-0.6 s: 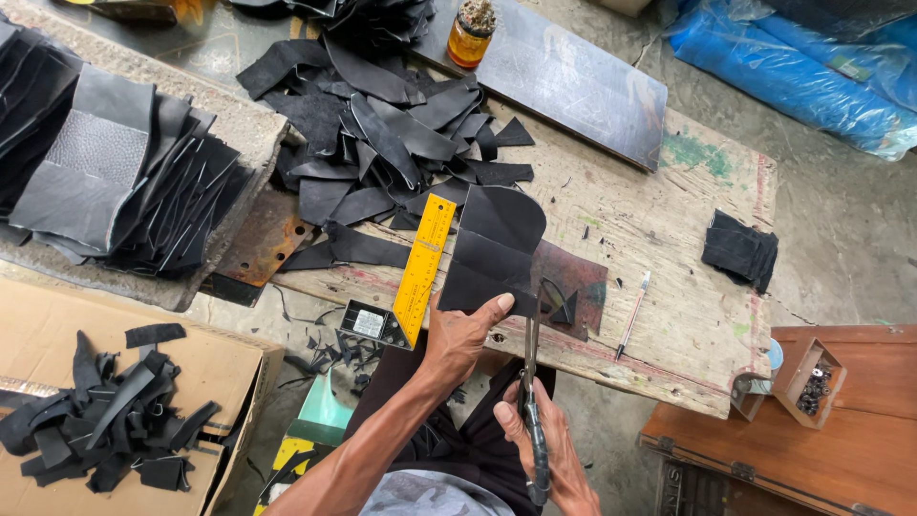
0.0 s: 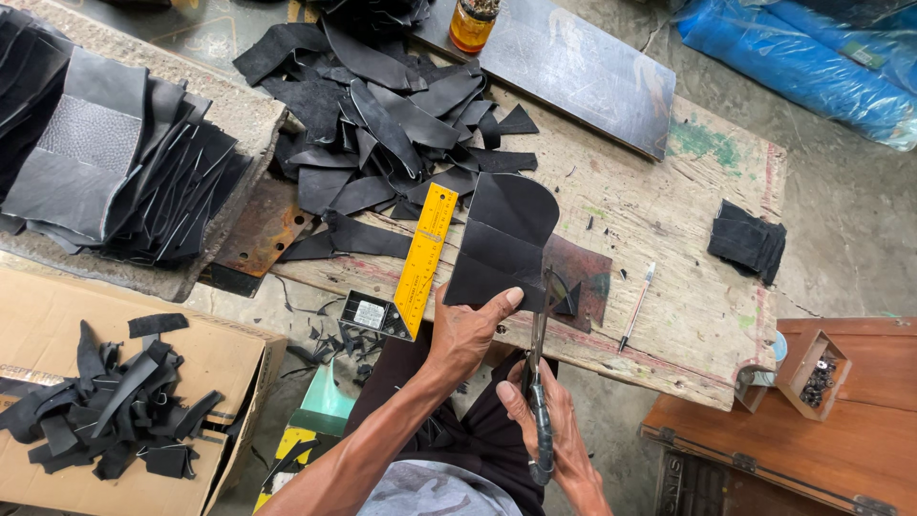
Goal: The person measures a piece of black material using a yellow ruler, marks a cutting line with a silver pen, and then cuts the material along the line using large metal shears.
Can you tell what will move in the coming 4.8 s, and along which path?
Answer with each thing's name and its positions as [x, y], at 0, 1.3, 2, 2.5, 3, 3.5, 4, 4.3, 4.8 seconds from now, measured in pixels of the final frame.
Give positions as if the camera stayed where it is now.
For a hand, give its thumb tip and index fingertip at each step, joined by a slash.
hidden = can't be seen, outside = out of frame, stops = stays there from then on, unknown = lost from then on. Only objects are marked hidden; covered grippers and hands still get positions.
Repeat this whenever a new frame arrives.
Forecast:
black leather piece with a rounded corner: [503, 244] [505, 246] [504, 250] [497, 260] [504, 267] [507, 281] stops
large metal shears: [536, 376] [539, 383] [534, 390] stops
left hand: [515, 296]/[459, 289] [508, 290]/[467, 275] [511, 297]/[494, 272] [497, 282]/[504, 231] [506, 288]/[519, 245] [515, 295]/[511, 231] stops
right hand: [500, 382]/[511, 384] [517, 399]/[518, 403] [511, 395]/[519, 419] [513, 404]/[525, 425] [508, 400]/[516, 416] [511, 402]/[519, 408] [519, 414]/[520, 414] stops

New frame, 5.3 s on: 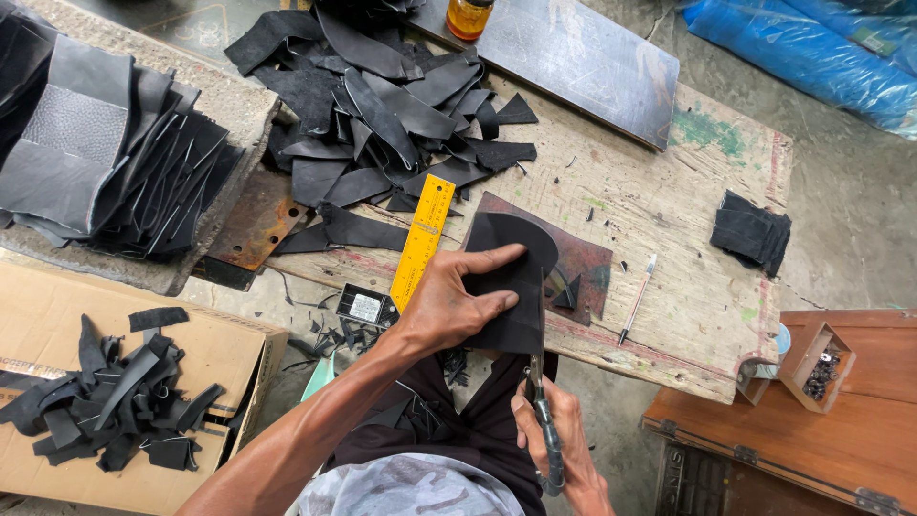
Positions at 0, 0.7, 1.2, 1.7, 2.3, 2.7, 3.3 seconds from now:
black leather piece with a rounded corner: [507, 282] [511, 295] [511, 296] [510, 295] [512, 319] stops
left hand: [514, 299]/[521, 246] [519, 311]/[516, 242] [518, 311]/[515, 244] [517, 311]/[516, 244] [523, 334]/[529, 267] [524, 341]/[528, 268] [520, 342]/[521, 272]

